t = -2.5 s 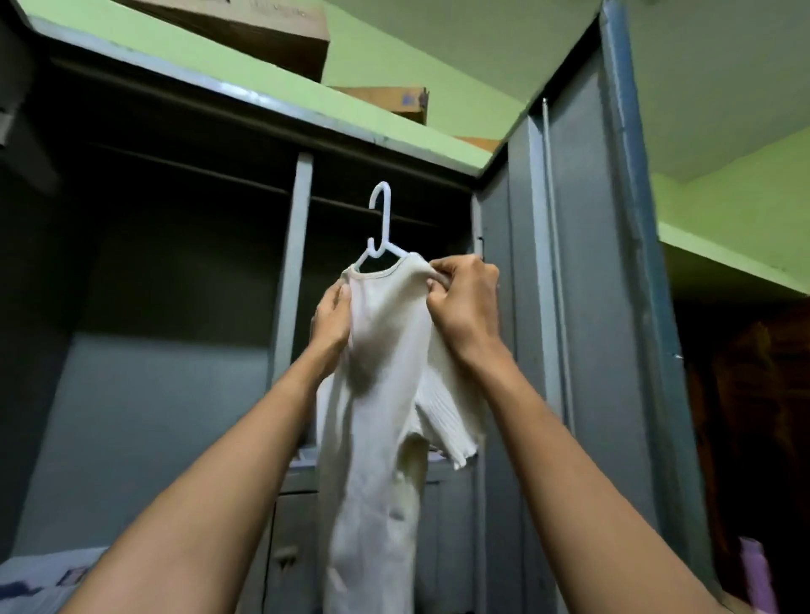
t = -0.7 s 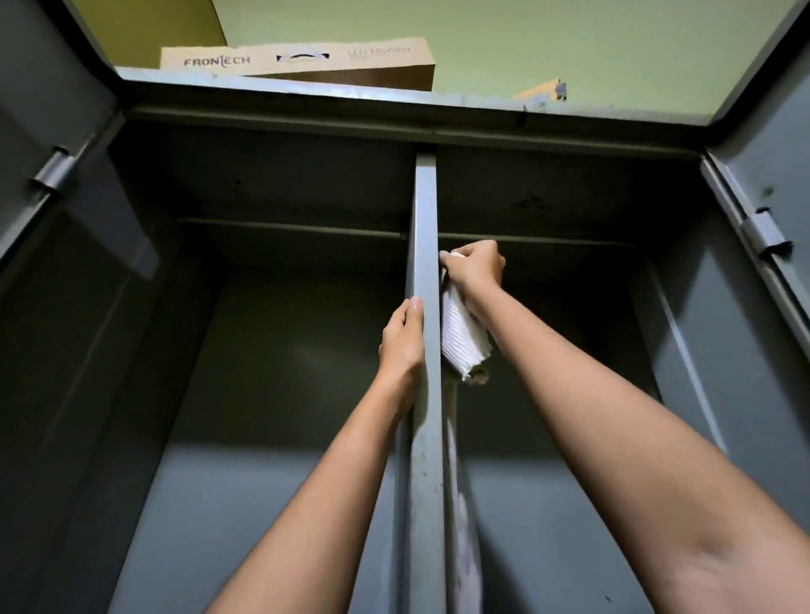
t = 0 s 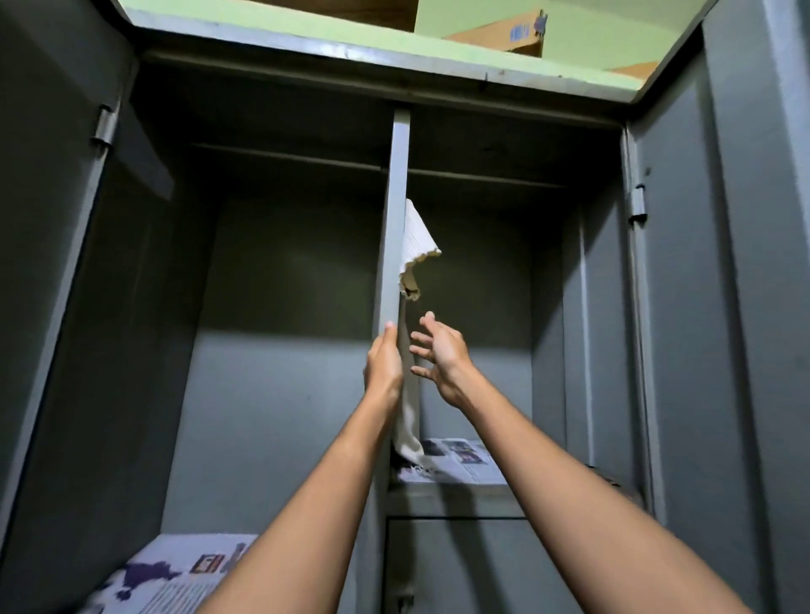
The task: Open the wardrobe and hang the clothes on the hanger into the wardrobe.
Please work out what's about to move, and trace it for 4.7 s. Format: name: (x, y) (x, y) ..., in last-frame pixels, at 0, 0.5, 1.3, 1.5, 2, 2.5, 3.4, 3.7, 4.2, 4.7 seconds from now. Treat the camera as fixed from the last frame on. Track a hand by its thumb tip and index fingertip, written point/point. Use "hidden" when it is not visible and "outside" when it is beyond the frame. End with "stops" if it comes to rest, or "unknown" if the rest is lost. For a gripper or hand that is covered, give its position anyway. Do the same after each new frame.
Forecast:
left hand: (390, 321)/(396, 330) (458, 458)/(483, 462) unknown
right hand: (425, 316)/(413, 322) (557, 453)/(533, 457) unknown

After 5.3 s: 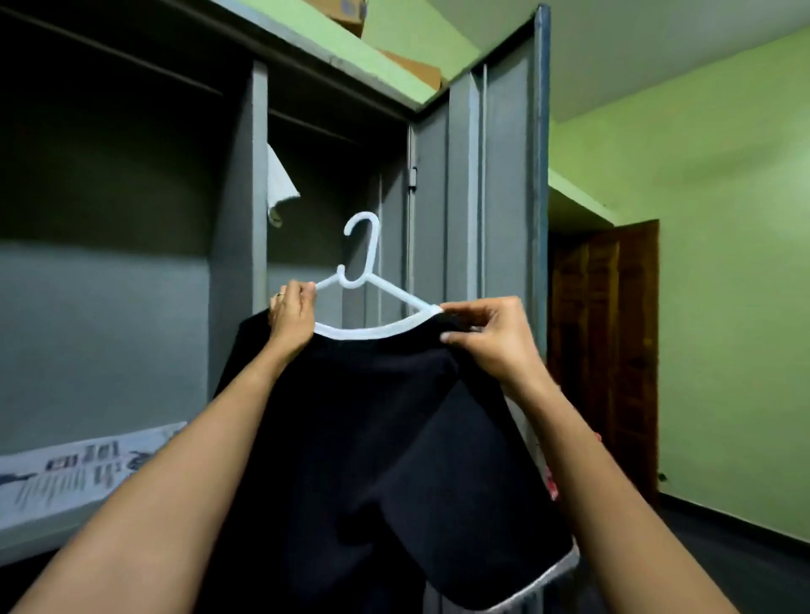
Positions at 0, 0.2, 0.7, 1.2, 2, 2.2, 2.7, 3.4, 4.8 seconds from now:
black T-shirt on white hanger: (373, 468) (371, 382) (337, 264) (299, 227) (295, 233) (291, 221) (289, 242) (294, 260) (294, 260)
left hand: (309, 287)/(312, 300) (308, 245)/(308, 245) (260, 183)/(248, 174) (254, 161)/(255, 160) (255, 164)/(260, 163) (252, 171)/(261, 178) (263, 199)/(271, 206) (413, 346)/(418, 345) outside
right hand: (444, 339)/(434, 310) (429, 260)/(424, 241) (356, 201)/(350, 185) (307, 169)/(305, 157) (288, 141)/(294, 134) (293, 131)/(290, 143) (298, 211)/(278, 217) (465, 335)/(447, 342) unknown

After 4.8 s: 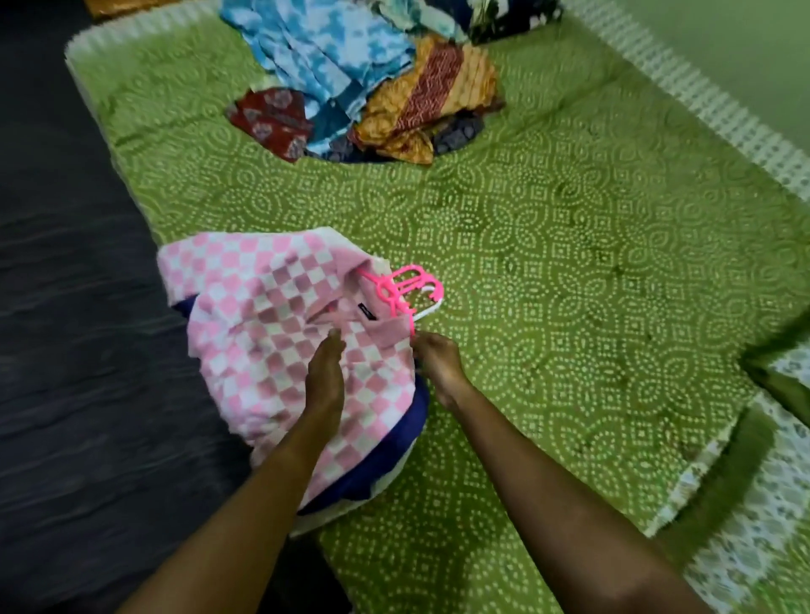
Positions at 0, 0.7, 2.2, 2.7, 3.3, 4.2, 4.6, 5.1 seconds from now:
right hand: (409, 341)/(400, 344) (394, 356)/(404, 347) unknown

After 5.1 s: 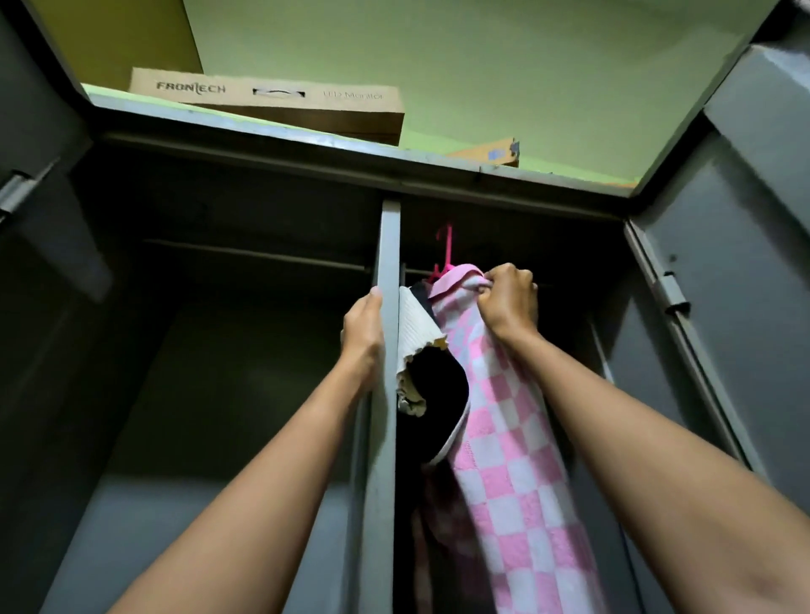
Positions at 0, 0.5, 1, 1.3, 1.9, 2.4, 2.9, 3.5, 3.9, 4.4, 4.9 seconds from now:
pink checkered sweater on pink hanger: (500, 443) (492, 463) (489, 470) (458, 482) outside stops
left hand: (376, 289)/(394, 305) (379, 297)/(375, 282) (375, 308)/(391, 321) (370, 318)/(402, 333) (396, 440)/(405, 446) outside unknown
right hand: (490, 285)/(483, 285) (465, 288)/(466, 285) (449, 269)/(441, 289) (432, 295)/(412, 306) (493, 468)/(459, 503) unknown

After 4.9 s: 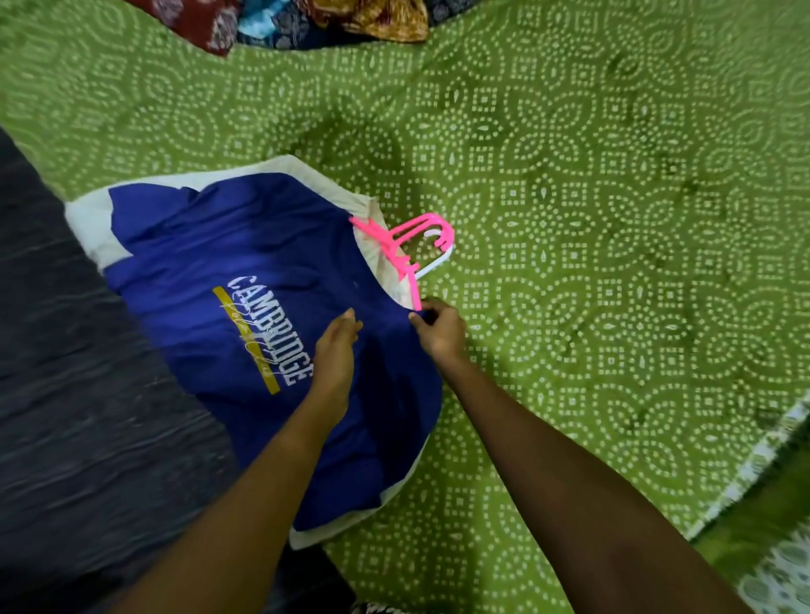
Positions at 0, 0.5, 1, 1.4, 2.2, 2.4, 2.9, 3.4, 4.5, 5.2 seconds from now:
blue Cambridge T-shirt on pink hanger: (278, 335) (256, 345) (155, 440) outside hidden hidden hidden hidden hidden hidden
left hand: (349, 314)/(357, 309) (359, 304)/(364, 301) outside/(26, 467) unknown
right hand: (411, 316)/(418, 313) (359, 343)/(353, 323) (154, 424)/(153, 381) unknown

